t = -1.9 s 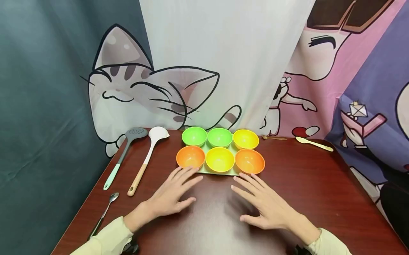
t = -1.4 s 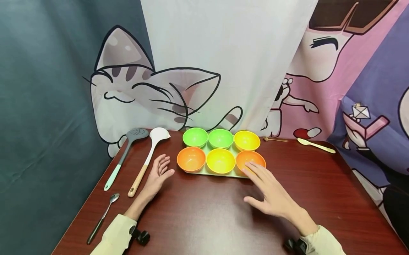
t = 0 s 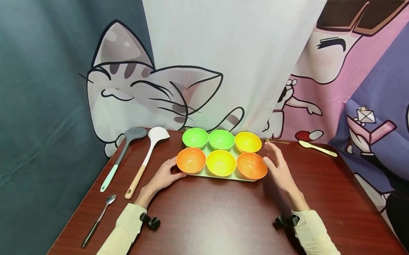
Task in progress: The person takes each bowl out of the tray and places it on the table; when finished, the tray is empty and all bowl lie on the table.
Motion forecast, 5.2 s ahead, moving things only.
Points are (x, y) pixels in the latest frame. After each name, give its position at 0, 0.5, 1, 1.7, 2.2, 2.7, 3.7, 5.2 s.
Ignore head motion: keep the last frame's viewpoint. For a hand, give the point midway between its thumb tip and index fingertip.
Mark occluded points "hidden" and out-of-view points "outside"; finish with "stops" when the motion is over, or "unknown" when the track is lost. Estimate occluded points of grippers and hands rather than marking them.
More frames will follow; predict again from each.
yellow bowl: (248, 142) (248, 142) (248, 142) (248, 142) (247, 143) (249, 143) (258, 144) (277, 148)
right hand: (266, 151) (275, 146) (274, 147) (267, 143) (260, 141) (261, 144) (269, 145) (288, 148)

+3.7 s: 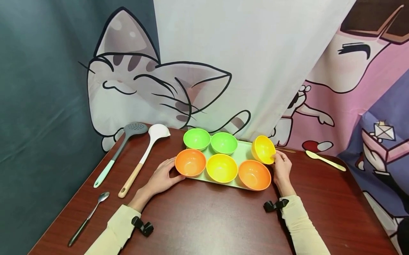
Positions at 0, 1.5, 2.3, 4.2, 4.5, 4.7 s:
yellow bowl: (263, 150) (283, 157) hidden (349, 177) stops
right hand: (274, 153) (295, 157) unknown

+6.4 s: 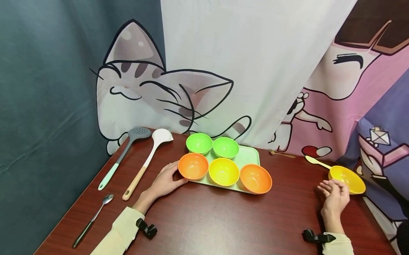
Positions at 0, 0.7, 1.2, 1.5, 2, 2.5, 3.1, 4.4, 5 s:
right hand: (334, 180) (309, 173) (294, 168) (289, 166) (282, 154) (267, 143) (252, 141) (233, 148) (236, 145)

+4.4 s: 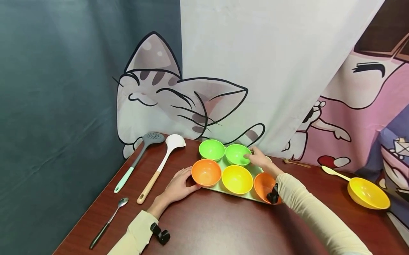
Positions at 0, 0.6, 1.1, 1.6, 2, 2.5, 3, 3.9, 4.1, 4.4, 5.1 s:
green bowl: (238, 155) (241, 154) (251, 150) (261, 152) (273, 155) (284, 163) (292, 172) (300, 175) stops
right hand: (245, 155) (249, 152) (260, 147) (270, 149) (281, 152) (293, 164) (303, 176) (315, 181) (315, 180) (315, 180) (318, 181)

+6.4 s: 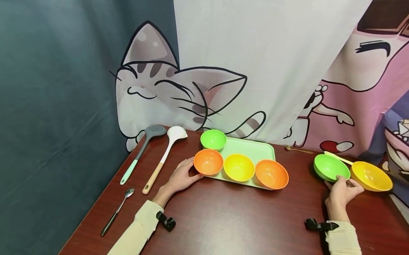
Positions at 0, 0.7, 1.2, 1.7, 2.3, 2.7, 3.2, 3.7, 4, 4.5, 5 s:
right hand: (347, 179) (351, 181) (351, 180) (354, 183) (354, 186) (349, 186) (347, 184) (336, 182) (323, 176) (304, 166) (302, 166)

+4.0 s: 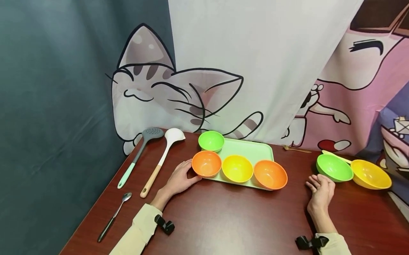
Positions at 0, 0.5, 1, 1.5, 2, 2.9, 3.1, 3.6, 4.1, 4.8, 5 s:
right hand: (321, 175) (302, 165) (301, 165) (300, 165) (307, 155) (247, 143) (240, 142) (230, 141) (223, 137) (219, 143) (220, 143)

